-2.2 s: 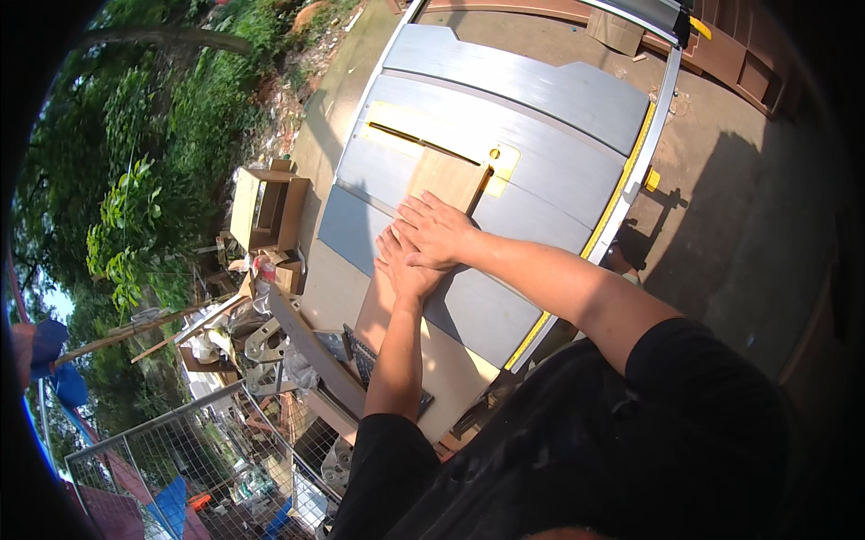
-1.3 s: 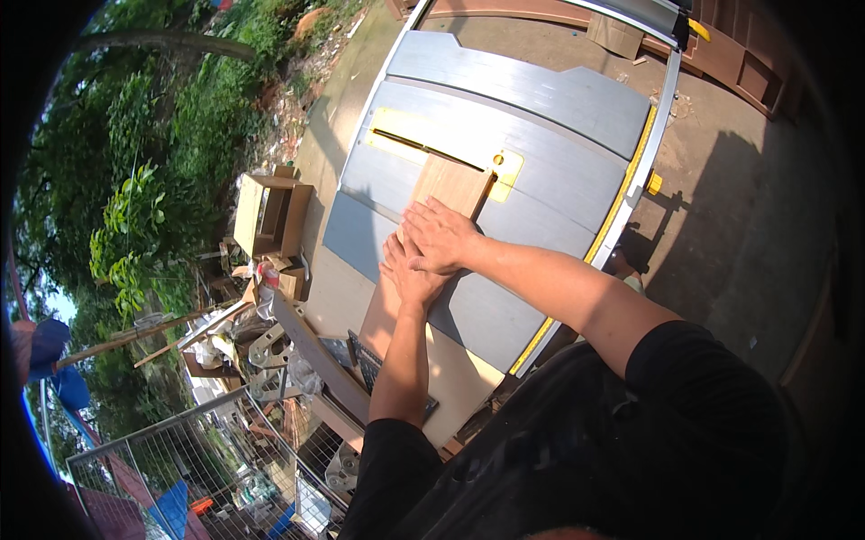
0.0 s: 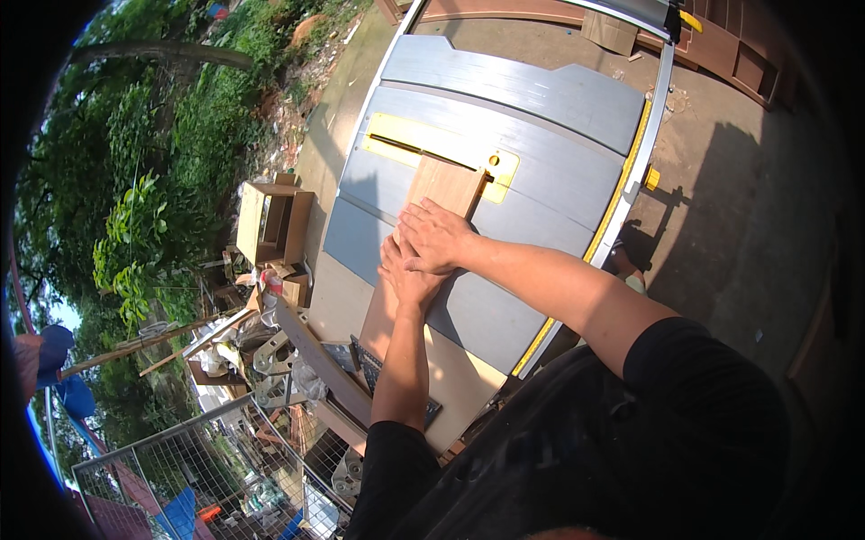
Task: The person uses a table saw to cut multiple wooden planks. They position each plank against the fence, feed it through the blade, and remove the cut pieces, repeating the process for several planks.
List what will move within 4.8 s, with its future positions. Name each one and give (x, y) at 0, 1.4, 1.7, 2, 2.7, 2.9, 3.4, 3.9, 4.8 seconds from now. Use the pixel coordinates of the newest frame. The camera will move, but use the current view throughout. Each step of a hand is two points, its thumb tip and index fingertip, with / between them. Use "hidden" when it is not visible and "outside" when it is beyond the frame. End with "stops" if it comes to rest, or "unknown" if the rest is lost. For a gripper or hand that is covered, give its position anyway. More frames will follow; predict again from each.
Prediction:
reddish wooden plank: (414, 256) (407, 252) (405, 250) (400, 250) (400, 251) (422, 266) (511, 317) (514, 320) (577, 406)
left hand: (449, 262)/(400, 229) (445, 256)/(394, 225) (441, 254)/(393, 223) (440, 253)/(390, 222) (440, 252)/(391, 221) (462, 267)/(411, 234) (550, 321)/(503, 282) (544, 337)/(512, 284) (618, 421)/(551, 403)

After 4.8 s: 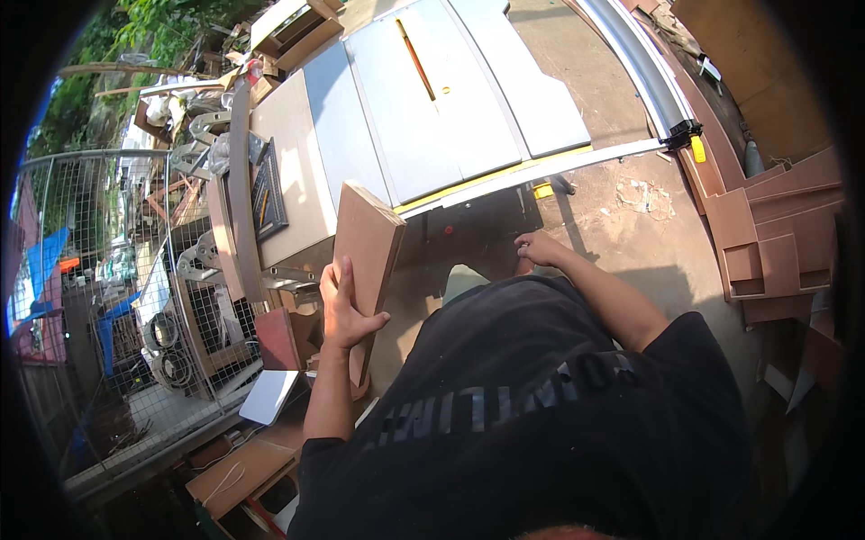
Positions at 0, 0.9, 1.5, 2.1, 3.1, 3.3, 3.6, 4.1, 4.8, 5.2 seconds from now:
reddish wooden plank: (362, 277) (476, 223) (546, 145) (561, 150) (429, 417) (439, 423) (431, 417) (425, 394) (375, 369) (454, 196)
left hand: (384, 320)/(346, 255) (522, 270)/(512, 196) (567, 197)/(550, 122) (564, 197)/(542, 124) (409, 425)/(421, 437) (419, 429)/(430, 443) (411, 422)/(423, 437) (408, 406)/(419, 421) (352, 382)/(348, 400) (436, 175)/(411, 189)
right hand: (516, 254)/(515, 247) (601, 177)/(574, 162) (664, 123)/(638, 109) (685, 110)/(651, 90) (496, 193)/(501, 190) (494, 177)/(505, 175) (490, 179)/(499, 191) (435, 214)/(434, 178) (465, 278)/(465, 268) (623, 140)/(585, 126)

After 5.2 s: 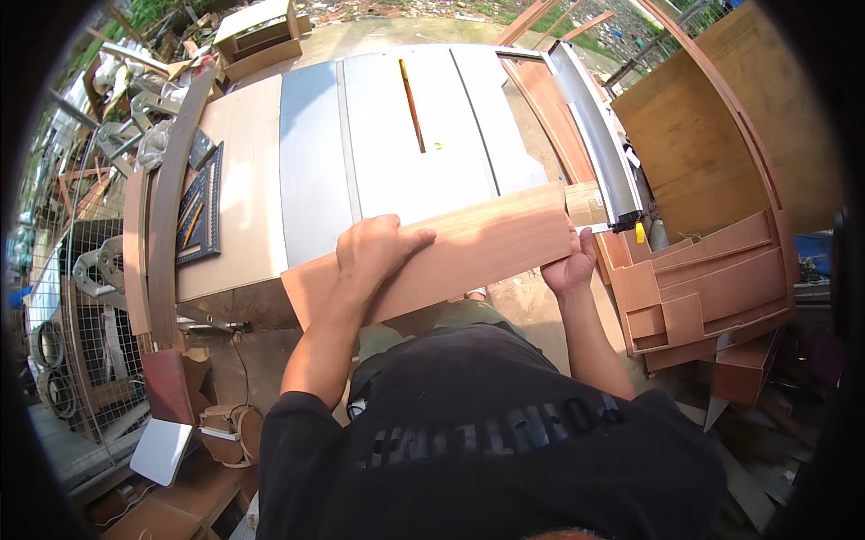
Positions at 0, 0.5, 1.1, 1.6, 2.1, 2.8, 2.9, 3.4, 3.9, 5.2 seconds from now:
reddish wooden plank: (432, 259) (510, 184) (515, 176) (519, 156) (513, 156) (512, 155) (508, 155) (512, 156) (515, 155) (514, 149)
left hand: (429, 235)/(391, 244) (519, 204)/(497, 165) (523, 206)/(522, 155) (527, 190)/(522, 140) (523, 187)/(518, 138) (509, 192)/(512, 138) (505, 192)/(510, 138) (512, 186)/(513, 137) (513, 184)/(517, 137) (515, 178)/(519, 134)
right hand: (593, 228)/(557, 211) (578, 186)/(561, 180) (575, 187)/(558, 187) (591, 199)/(579, 204) (589, 262)/(589, 272) (499, 286)/(496, 287) (483, 287)/(481, 291) (493, 273)/(484, 274) (494, 276)/(495, 273) (498, 277)/(499, 274)

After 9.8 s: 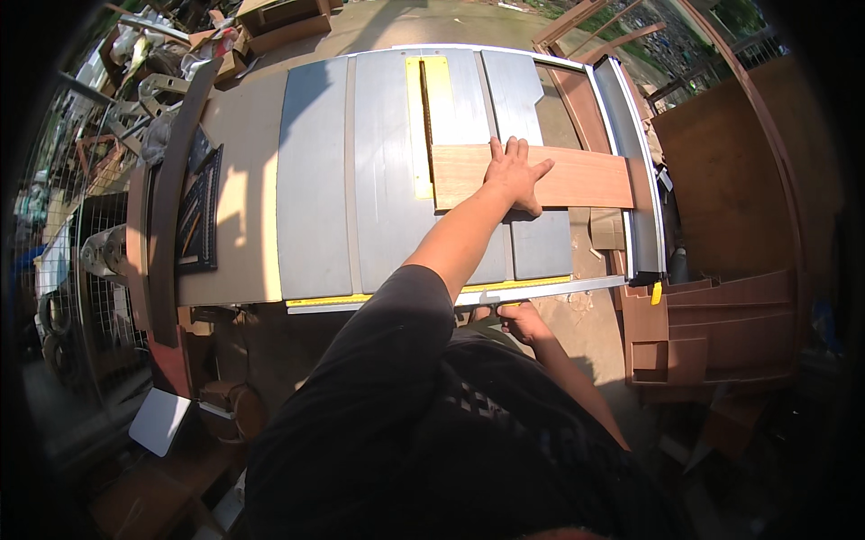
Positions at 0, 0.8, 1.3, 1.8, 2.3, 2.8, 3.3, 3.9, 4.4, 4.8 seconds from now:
reddish wooden plank: (538, 178) (537, 176) (532, 172) (529, 168) (524, 165) (531, 175) (534, 199) stops
left hand: (532, 210)/(548, 161) (557, 211)/(551, 160) (544, 197)/(537, 160) (543, 213)/(532, 209) (514, 311)/(508, 301) (504, 297)/(499, 285) (519, 232)/(519, 166) (520, 239)/(527, 175) stops
right hand: (499, 308)/(495, 310) (538, 335)/(543, 319) (568, 190)/(564, 169) (520, 194)/(505, 153) (517, 208)/(502, 152) (519, 210)/(499, 159) (518, 232)/(502, 180) (520, 321)/(518, 319) (490, 303)/(484, 305) (489, 306)/(493, 311)

